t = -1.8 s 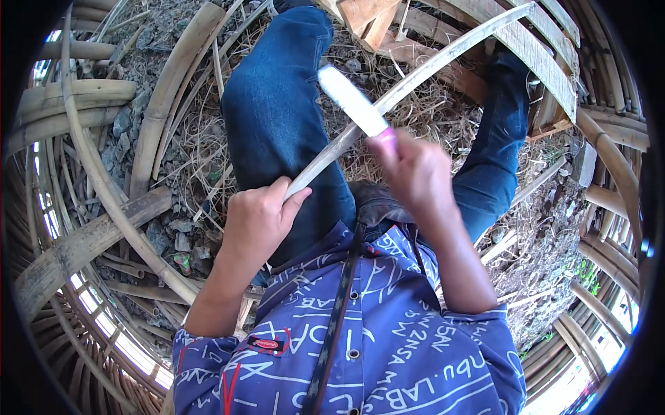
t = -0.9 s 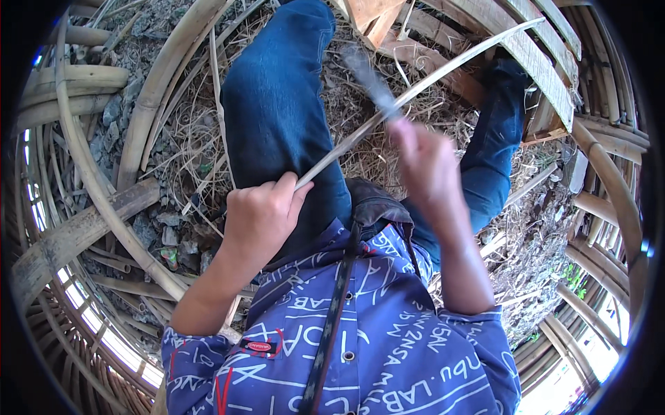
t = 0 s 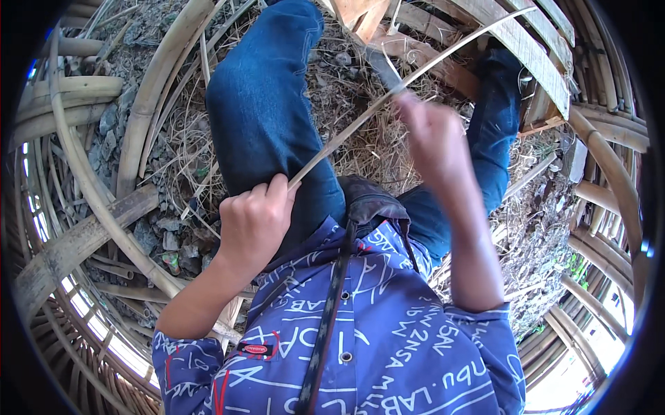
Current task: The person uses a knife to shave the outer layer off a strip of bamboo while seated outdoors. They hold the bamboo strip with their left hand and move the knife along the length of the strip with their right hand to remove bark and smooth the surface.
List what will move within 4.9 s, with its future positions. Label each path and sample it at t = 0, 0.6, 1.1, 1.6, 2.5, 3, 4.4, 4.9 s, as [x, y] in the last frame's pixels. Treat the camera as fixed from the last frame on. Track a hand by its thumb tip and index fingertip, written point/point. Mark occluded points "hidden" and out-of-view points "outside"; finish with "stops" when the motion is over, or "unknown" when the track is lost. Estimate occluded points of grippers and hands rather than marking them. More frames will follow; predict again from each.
long flat bamboo strip: [355, 124] [363, 109] [363, 108] [366, 100] [364, 100] [364, 99] [341, 125] [347, 134]
knife with pink handle: [395, 85] [442, 48] [398, 77] [451, 50] [440, 37] [479, 19] [388, 97] [370, 113]
left hand: [295, 181]/[278, 192] [293, 181]/[276, 190] [289, 182]/[273, 189] [290, 184]/[268, 191] [286, 185]/[263, 195] [283, 188]/[259, 199] [275, 220]/[263, 226] [301, 200]/[286, 205]
right hand: [395, 93]/[411, 130] [432, 69]/[441, 104] [424, 76]/[432, 110] [458, 61]/[458, 93] [461, 34]/[467, 72] [481, 26]/[484, 67] [381, 120]/[396, 143] [370, 125]/[392, 151]

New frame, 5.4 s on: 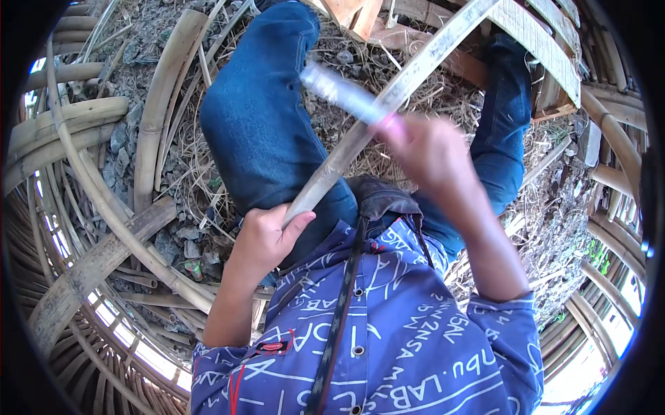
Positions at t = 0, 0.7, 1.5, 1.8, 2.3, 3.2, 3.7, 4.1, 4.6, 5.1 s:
long flat bamboo strip: [348, 147] [339, 133] [328, 135] [326, 136] [331, 144] [333, 148] [331, 153] [333, 153] [335, 158] [336, 159]
knife with pink handle: [369, 111] [385, 91] [390, 89] [399, 73] [353, 132] [404, 65] [351, 118] [373, 90] [384, 93] [380, 104]
left hand: [312, 211]/[299, 218] [303, 205]/[288, 228] [298, 205]/[286, 228] [299, 207]/[286, 229] [302, 204]/[290, 223] [309, 205]/[298, 214] [311, 204]/[297, 216] [311, 203]/[298, 213] stops
right hand: [381, 115]/[403, 131] [377, 106]/[406, 122] [389, 107]/[402, 117] [385, 99]/[404, 117] [357, 137]/[387, 150] [382, 96]/[409, 119] [346, 135]/[385, 150] [365, 106]/[397, 127] [391, 94]/[400, 147] [404, 88]/[415, 148]

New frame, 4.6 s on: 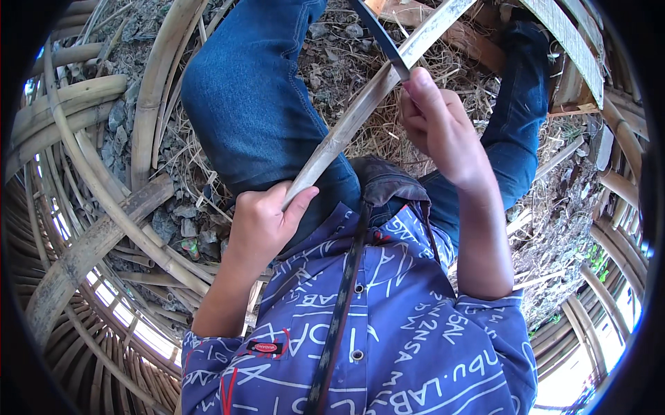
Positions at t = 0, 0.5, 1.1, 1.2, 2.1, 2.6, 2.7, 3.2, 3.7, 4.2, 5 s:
long flat bamboo strip: [339, 135] [339, 136] [336, 135] [338, 133] [346, 125] [340, 98] [336, 96] [342, 95] [337, 93] [342, 100] [348, 101]
knife with pink handle: [398, 64] [392, 77] [385, 84] [431, 53] [427, 33] [399, 57] [393, 53] [427, 22] [441, 19] [419, 22] outside
left hand: [309, 187]/[298, 191] [310, 188]/[299, 191] [314, 188]/[303, 194] [315, 188]/[304, 196] [322, 197]/[307, 203] [314, 165]/[302, 176] [312, 164]/[301, 174] [312, 164]/[298, 179] [308, 165]/[296, 180] [317, 164]/[306, 170] [321, 161]/[308, 160]
right hand: [406, 66]/[413, 127] [421, 61]/[430, 129] [417, 68]/[419, 126] [441, 54]/[432, 111] [421, 56]/[432, 84] [392, 68]/[419, 88] [389, 66]/[418, 83] [431, 32]/[445, 57] [436, 30]/[442, 55] [422, 25]/[442, 61] [434, 8]/[452, 44]

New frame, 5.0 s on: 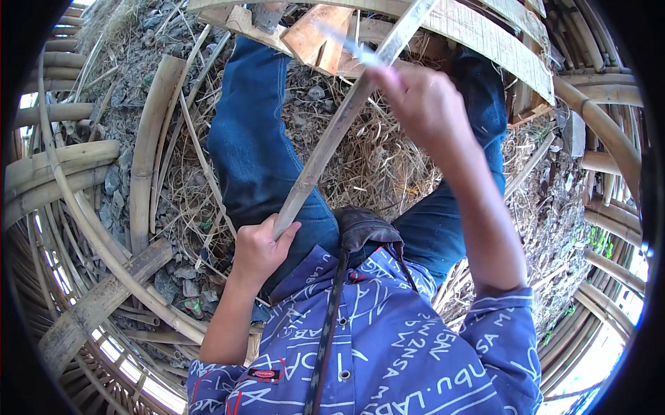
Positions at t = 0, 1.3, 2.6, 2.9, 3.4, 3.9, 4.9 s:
long flat bamboo strip: [315, 166] [306, 154] [311, 187] [321, 179] [316, 194] [315, 186] [330, 162]
knife with pink handle: [368, 58] [388, 44] [415, 178] [430, 204] [384, 178] [367, 171] [366, 150]
left hand: [297, 222]/[287, 222] [297, 216]/[286, 221] [298, 218]/[289, 220] [290, 228]/[267, 235] [316, 218]/[277, 220] [315, 218]/[274, 220] [299, 204]/[280, 219]
right hand: [367, 73]/[394, 98] [374, 68]/[391, 84] [413, 180]/[415, 207] [431, 209]/[420, 229] [386, 189]/[390, 211] [366, 188]/[385, 194] [371, 165]/[383, 180]

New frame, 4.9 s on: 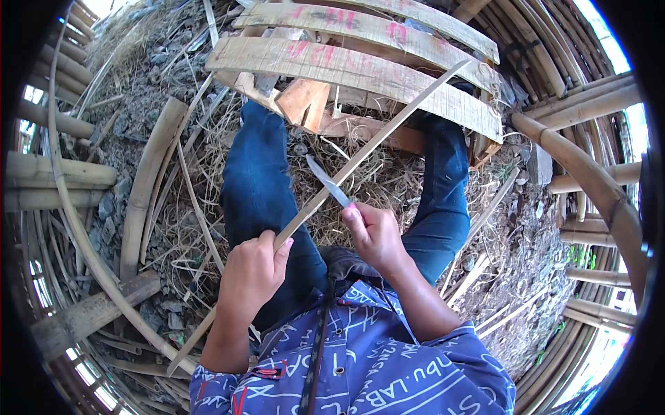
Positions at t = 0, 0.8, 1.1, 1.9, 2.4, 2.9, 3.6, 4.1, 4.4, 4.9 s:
long flat bamboo strip: [312, 205] [310, 199] [311, 192] [315, 174] [305, 176] [297, 172] [297, 175] [298, 185] [299, 183] [295, 189]
knife with pink handle: [340, 196] [323, 196] [355, 162] [376, 137] [309, 186] [358, 126] [382, 126] [377, 120] [373, 119] [332, 152]
right hand: [343, 207]/[353, 220] [332, 205]/[343, 218] [357, 170]/[366, 189] [377, 148]/[375, 172] [318, 195]/[334, 214] [364, 135]/[370, 159] [379, 133]/[383, 155] [370, 134]/[374, 157] [365, 137]/[373, 161] [337, 158]/[346, 178]

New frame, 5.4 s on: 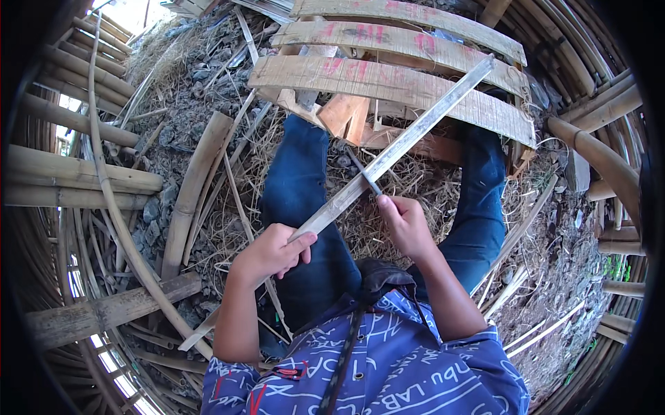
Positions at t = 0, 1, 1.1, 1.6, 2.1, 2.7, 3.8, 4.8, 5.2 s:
long flat bamboo strip: [335, 206] [341, 236] [336, 242] [336, 260] [354, 261] [361, 254] [358, 255] stops
knife with pink handle: [372, 186] [424, 180] [437, 185] [429, 225] [393, 228] [393, 230] [410, 198] [467, 148] [404, 206]
left hand: [313, 232]/[301, 259] [382, 223]/[361, 215] [384, 222]/[361, 221] [362, 245]/[343, 252] [376, 249]/[355, 247] [380, 246]/[363, 240] [383, 247]/[363, 248] [379, 251]/[355, 254] [369, 254]/[352, 255]
right hand: [374, 195]/[383, 216] [402, 190]/[396, 201] [415, 194]/[404, 204] [421, 232]/[406, 241] [397, 235]/[411, 248] [392, 239]/[411, 248] [411, 209]/[433, 224] [466, 157]/[483, 176] [410, 214]/[431, 224]

